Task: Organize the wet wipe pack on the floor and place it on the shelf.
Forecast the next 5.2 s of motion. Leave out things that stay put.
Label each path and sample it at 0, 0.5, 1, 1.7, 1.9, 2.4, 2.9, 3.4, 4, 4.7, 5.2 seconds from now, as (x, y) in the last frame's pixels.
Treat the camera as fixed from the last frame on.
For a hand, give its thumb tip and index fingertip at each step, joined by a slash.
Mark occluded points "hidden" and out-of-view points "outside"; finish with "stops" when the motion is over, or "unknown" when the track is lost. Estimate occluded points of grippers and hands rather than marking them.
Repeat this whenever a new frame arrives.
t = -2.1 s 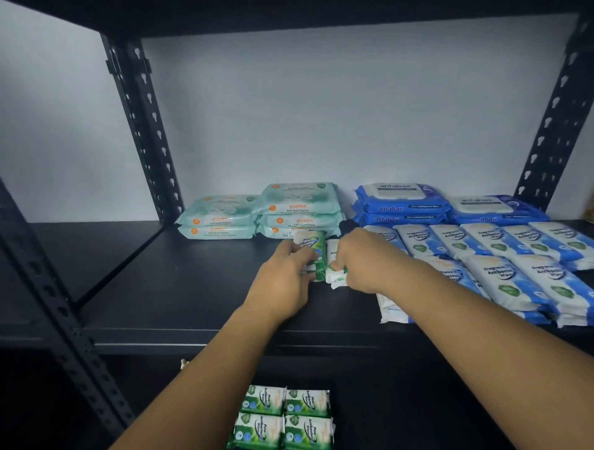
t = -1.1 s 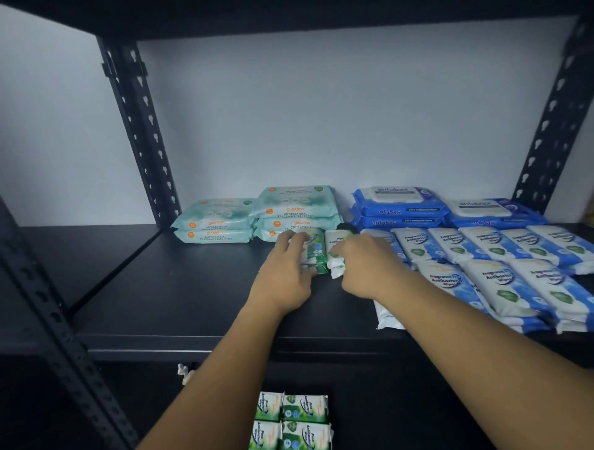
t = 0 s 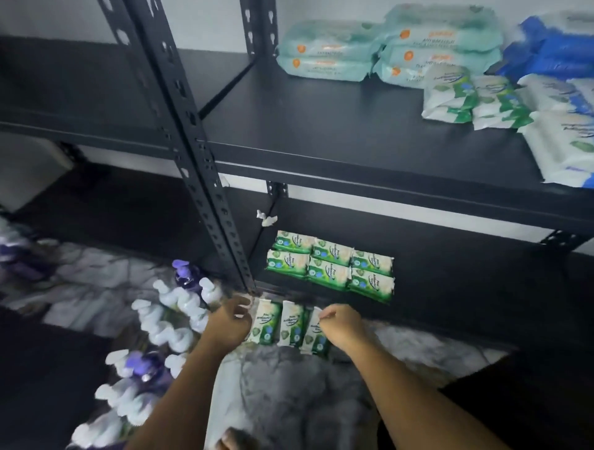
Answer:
green and white wet wipe packs: (265, 321) (267, 318) (270, 324) (279, 312) (293, 295) (333, 177) (345, 129) (346, 125) (346, 113) (369, 89) (370, 87)
green and white wet wipe packs: (316, 331) (317, 327) (317, 330) (331, 316) (349, 302) (427, 144) (399, 145) (406, 140) (387, 113) (403, 90) (400, 90)
left hand: (246, 317)/(250, 306) (267, 316)/(258, 313) (272, 326)/(261, 324) (281, 319)/(272, 316) (297, 301)/(288, 299) (346, 179)/(330, 169) (354, 105)/(329, 111) (360, 141)/(359, 109) (337, 139)/(364, 113) (358, 103)/(377, 81) (364, 111)/(375, 82)
right hand: (326, 323)/(321, 327) (318, 329)/(323, 333) (313, 327)/(322, 336) (324, 317)/(333, 320) (341, 306)/(350, 302) (435, 123)/(487, 98) (414, 122)/(424, 122) (412, 172)/(413, 136) (398, 143)/(391, 126) (419, 122)/(408, 109) (405, 109)/(408, 82)

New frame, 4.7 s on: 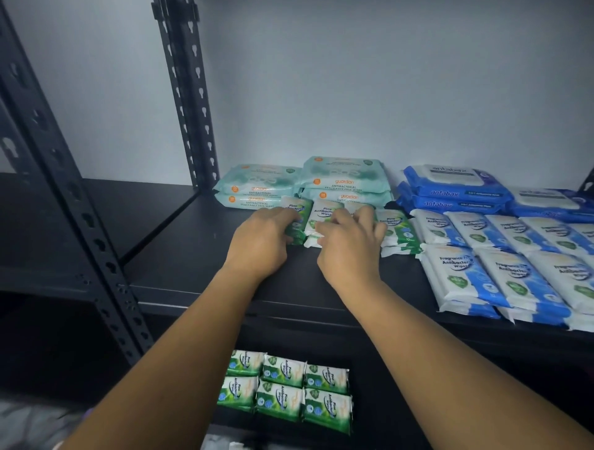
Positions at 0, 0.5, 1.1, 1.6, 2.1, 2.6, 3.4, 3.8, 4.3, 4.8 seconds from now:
green and white wet wipe packs: outside outside outside outside outside outside outside (201, 432) (184, 265) (195, 259)
green and white wet wipe packs: (328, 410) (328, 410) (328, 410) (328, 410) (328, 410) (330, 411) outside (285, 407) (257, 261) (243, 259)
left hand: (282, 237)/(296, 219) (286, 245)/(294, 221) outside/(230, 434) outside outside outside outside (212, 421)/(194, 392) (187, 244)/(167, 236) (194, 236)/(182, 227)
right hand: (337, 251)/(326, 241) (321, 243)/(321, 220) outside (312, 440)/(310, 445) (316, 402)/(311, 427) (322, 408)/(325, 430) outside (283, 412)/(292, 386) (253, 247)/(260, 248) (243, 243)/(260, 231)

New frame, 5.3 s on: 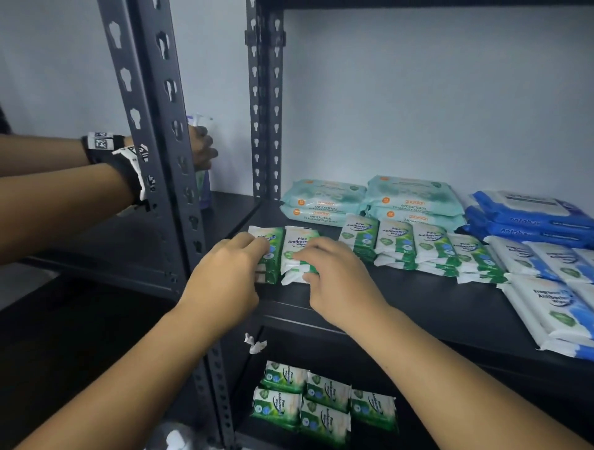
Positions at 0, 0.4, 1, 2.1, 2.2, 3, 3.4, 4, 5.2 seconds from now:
green and white wet wipe packs: (266, 253) (296, 228) (293, 227) hidden hidden hidden hidden hidden (295, 228)
green and white wet wipe packs: (299, 254) (318, 233) (326, 232) stops
green and white wet wipe packs: (277, 407) (277, 407) (277, 407) (277, 407) (285, 408) (282, 428) (282, 431) (282, 444) (456, 306)
green and white wet wipe packs: (325, 422) (325, 422) (325, 422) (325, 422) (325, 422) (330, 432) (329, 430) (336, 445) (516, 317)
left hand: (241, 278)/(263, 252) (274, 248)/(293, 227) (280, 251)/(279, 216) (282, 400)/(278, 383) (281, 403)/(277, 393) (282, 424)/(273, 414) (283, 428)/(273, 423) (284, 442)/(272, 435) (497, 298)/(450, 254)
right hand: (313, 276)/(296, 257) (326, 248)/(316, 237) (341, 256)/(339, 228) (320, 435)/(315, 446) (312, 431)/(310, 446) (328, 426)/(330, 448) (321, 415)/(326, 435) (332, 436)/(344, 449) (536, 314)/(566, 265)

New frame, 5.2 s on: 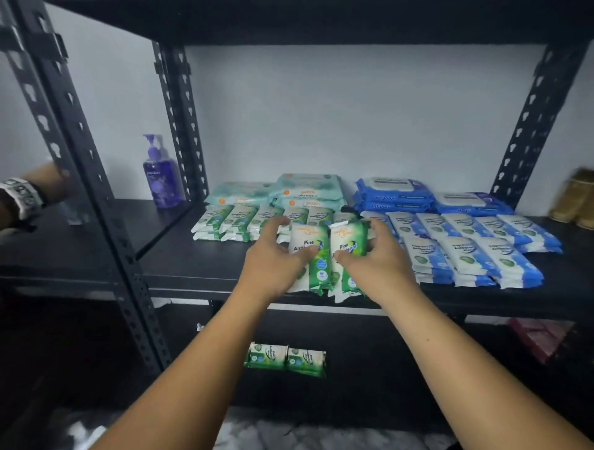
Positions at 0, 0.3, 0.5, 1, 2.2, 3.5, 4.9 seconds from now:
green and white wet wipe packs: (348, 259) (339, 260) (336, 263) (336, 267) (349, 255) (355, 254) (355, 254)
left hand: (317, 245)/(294, 222) (311, 242)/(300, 240) (305, 243)/(298, 253) (310, 266)/(309, 250) (318, 269)/(323, 247) (232, 352)/(241, 344) (275, 353)/(275, 348)
right hand: (336, 250)/(357, 220) (330, 249)/(353, 221) (330, 251)/(344, 222) (344, 248)/(339, 255) (349, 267)/(338, 251) (307, 375)/(295, 349) (300, 353)/(304, 353)

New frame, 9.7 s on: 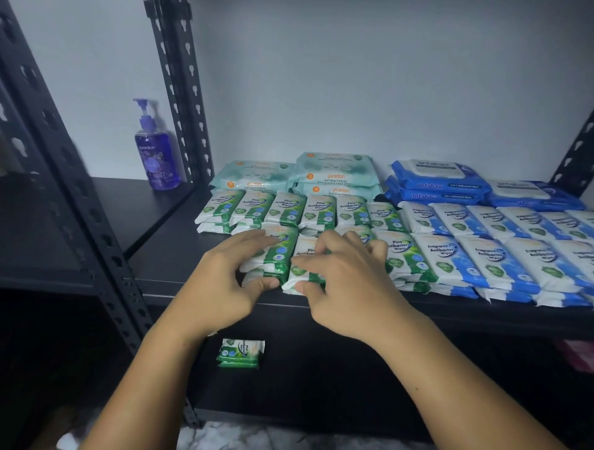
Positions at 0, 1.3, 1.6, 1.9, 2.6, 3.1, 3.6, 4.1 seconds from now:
green and white wet wipe packs: (272, 254) (283, 244) (279, 249) stops
green and white wet wipe packs: (307, 261) (315, 249) stops
green and white wet wipe packs: (240, 353) (240, 353) (240, 353) (240, 353) (240, 353) (249, 354) (250, 381) (226, 379)
left hand: (273, 281)/(278, 242) (276, 267)/(285, 246) (277, 282)/(275, 234) (231, 323)/(238, 310) (235, 343)/(234, 313) (239, 352)/(243, 346) (248, 389)/(240, 381) (238, 385)/(220, 360)
right hand: (293, 280)/(289, 253) (316, 268)/(313, 255) (317, 283)/(313, 251) (302, 319)/(288, 305) (316, 365)/(318, 350) (305, 368)/(314, 351) (302, 383)/(309, 366) (259, 356)/(245, 349)

